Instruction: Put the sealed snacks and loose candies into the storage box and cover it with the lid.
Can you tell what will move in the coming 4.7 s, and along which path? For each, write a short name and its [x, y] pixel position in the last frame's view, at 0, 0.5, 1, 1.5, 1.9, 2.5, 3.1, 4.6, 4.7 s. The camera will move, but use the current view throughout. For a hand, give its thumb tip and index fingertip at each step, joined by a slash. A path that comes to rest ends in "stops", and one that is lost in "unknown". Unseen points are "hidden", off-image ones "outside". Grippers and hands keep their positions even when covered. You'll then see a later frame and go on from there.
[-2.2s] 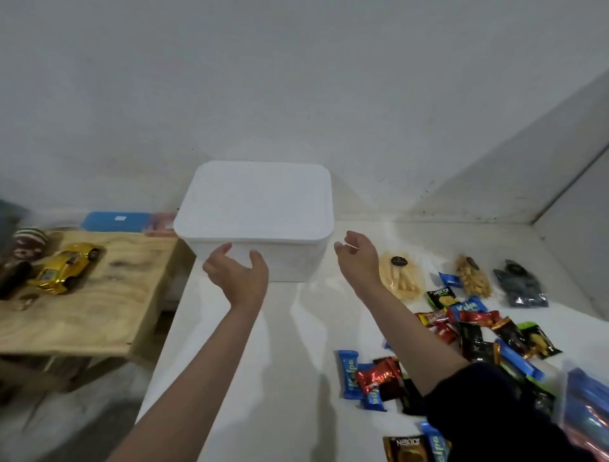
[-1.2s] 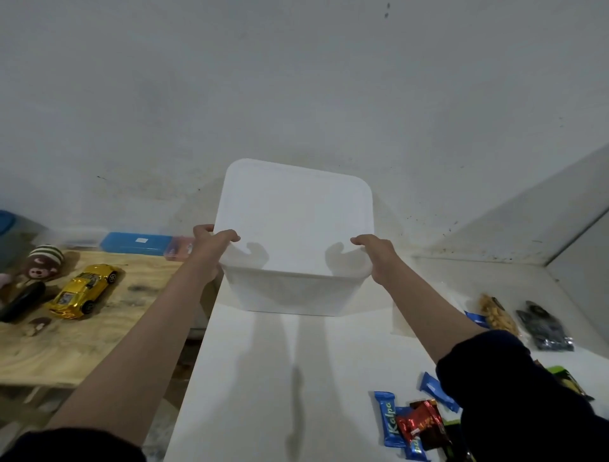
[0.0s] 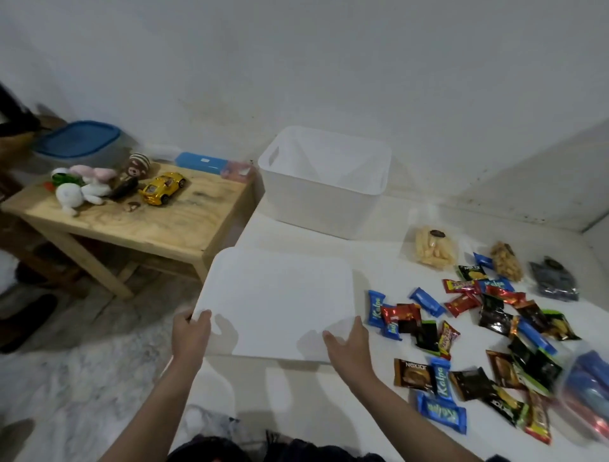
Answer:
white storage box lid: [276, 303] [291, 322] [282, 298] stops
bag of pale yellow snack sticks: [434, 247] [434, 247] [434, 247] [434, 248] [432, 247] [442, 250] [470, 206] [361, 184] [361, 184]
bag of golden brown snacks: [505, 260] [505, 260] [505, 260] [507, 260] [505, 253] [548, 276] [530, 240] [391, 135] [367, 136]
bag of dark snacks: [554, 278] [554, 278] [554, 278] [554, 278] [554, 278] [556, 272] [547, 233] [417, 132] [390, 134]
left hand: [208, 313]/[204, 314] [284, 326]/[251, 316] [420, 273]/[391, 258] [434, 238]/[411, 238] [434, 242]/[409, 245] [442, 245]/[413, 252] [454, 210]/[444, 209] [351, 147]/[339, 158] [335, 125]/[335, 137]
right hand: [324, 330]/[352, 316] [369, 359]/[383, 337] [504, 294]/[506, 292] [527, 253]/[535, 257] [513, 252]/[520, 252] [551, 272]/[557, 280] [530, 245]/[553, 225] [387, 147]/[414, 131] [363, 144]/[390, 132]

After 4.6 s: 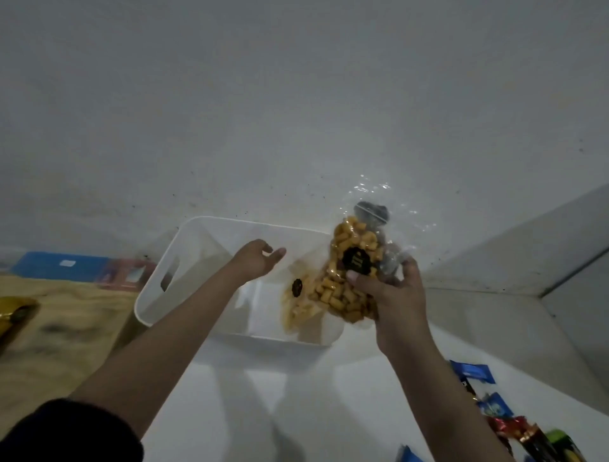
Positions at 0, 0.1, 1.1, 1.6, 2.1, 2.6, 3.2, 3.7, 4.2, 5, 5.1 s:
bag of golden brown snacks: [349, 270] [311, 262] [270, 292] [271, 287] stops
bag of dark snacks: [379, 243] [340, 239] [280, 307] [298, 297] stops
clear container of dark blue and red snacks: outside outside outside outside outside outside outside outside [418, 437] [222, 319] [221, 318]
clear container of light blue snacks: outside outside outside outside outside outside outside outside [403, 334] [229, 282] [228, 282]
left hand: [286, 246]/[272, 255] [260, 225]/[261, 240] [267, 241]/[274, 266] [382, 313]/[391, 332] outside outside outside outside [428, 381]/[393, 376] [216, 285]/[204, 275] [213, 287]/[201, 277]
right hand: [345, 284]/[376, 246] [306, 271]/[341, 241] [289, 279]/[317, 251] [414, 379]/[434, 349] outside outside outside outside [475, 383]/[445, 389] [232, 290]/[230, 289] [235, 295]/[231, 293]

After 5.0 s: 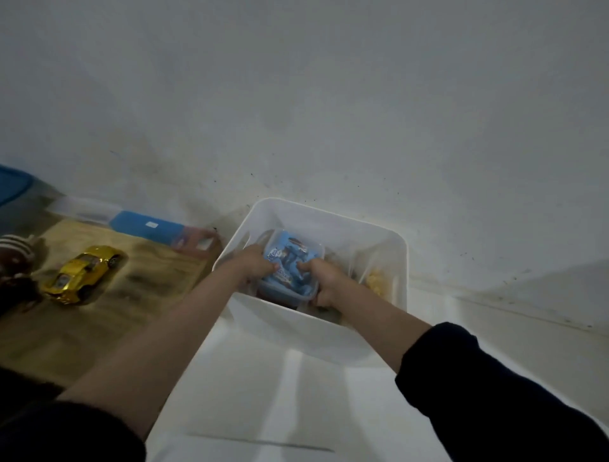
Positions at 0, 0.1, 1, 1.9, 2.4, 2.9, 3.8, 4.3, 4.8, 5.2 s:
clear container of light blue snacks: [289, 264] [287, 264] [274, 259] stops
handful of blue, red and black candies: hidden hidden hidden outside outside outside [373, 291] [340, 297] hidden hidden
handful of black, green and brown candies: hidden hidden hidden outside outside outside [450, 324] [375, 311] hidden hidden
left hand: [280, 264]/[269, 254] [277, 266]/[265, 255] [373, 346]/[360, 318] outside outside outside [402, 298]/[380, 271] [327, 307]/[351, 289] [432, 432]/[411, 392] outside
right hand: [294, 272]/[290, 270] [295, 278]/[290, 275] [418, 329]/[415, 313] outside outside outside [472, 302]/[464, 290] [392, 291]/[389, 282] [464, 399]/[462, 386] outside

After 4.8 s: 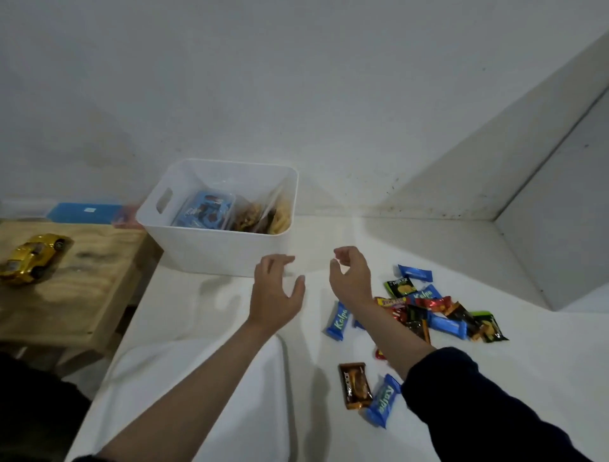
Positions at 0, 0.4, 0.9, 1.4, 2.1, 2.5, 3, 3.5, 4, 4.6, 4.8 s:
handful of blue wrapped candies: [341, 322] [362, 355] [374, 326] [378, 324] [230, 207] [245, 231] stops
handful of brown and red candies: [414, 319] [419, 337] [417, 311] [435, 292] [271, 190] [258, 203] hidden hidden hidden hidden hidden
handful of red, blue and brown candies: hidden hidden hidden hidden hidden hidden [381, 304] [395, 304] [405, 283] [394, 299] [394, 298]
handful of black, green and blue candies: hidden hidden hidden hidden hidden hidden [479, 317] [490, 316] [434, 260] [435, 282] [428, 288]
left hand: [301, 277]/[292, 261] [404, 409]/[344, 336] [404, 353]/[377, 314] [384, 338]/[384, 327] [245, 217]/[228, 201] [246, 222]/[233, 194] [362, 347]/[336, 314] [401, 327]/[359, 303] [396, 297]/[389, 283] [378, 312]/[376, 294] [387, 318]/[381, 306]
right hand: [333, 261]/[333, 253] [393, 354]/[421, 310] [397, 328]/[401, 304] [415, 304]/[420, 292] [267, 207]/[272, 195] [246, 206]/[268, 170] [374, 311]/[393, 287] [437, 330]/[475, 305] [405, 300]/[400, 271] [411, 303]/[414, 278] [408, 308]/[414, 291]

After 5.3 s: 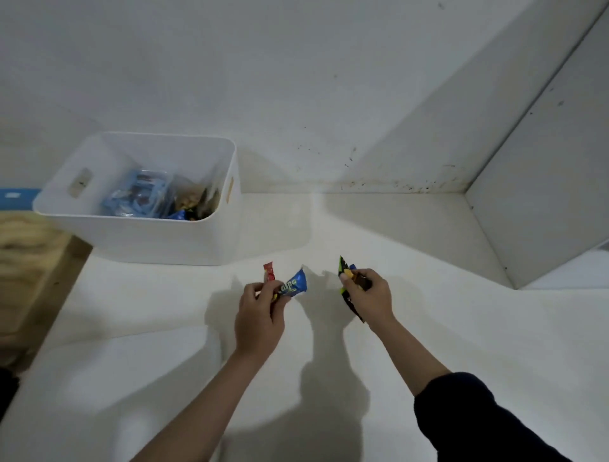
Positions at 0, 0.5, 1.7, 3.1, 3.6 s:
white storage box lid: [114, 400] [114, 400] [126, 416] [138, 175] [142, 177]
handful of red, blue and brown candies: [284, 283] [112, 141] hidden hidden hidden
handful of black, green and blue candies: [352, 283] [163, 160] hidden hidden hidden
left hand: [286, 295]/[282, 285] [135, 153]/[129, 148] [63, 409]/[27, 422] [77, 169]/[66, 165] [89, 173]/[69, 161]
right hand: [343, 275]/[349, 276] [174, 150]/[183, 156] [200, 378]/[229, 360] [195, 173]/[222, 156] [193, 177]/[217, 164]

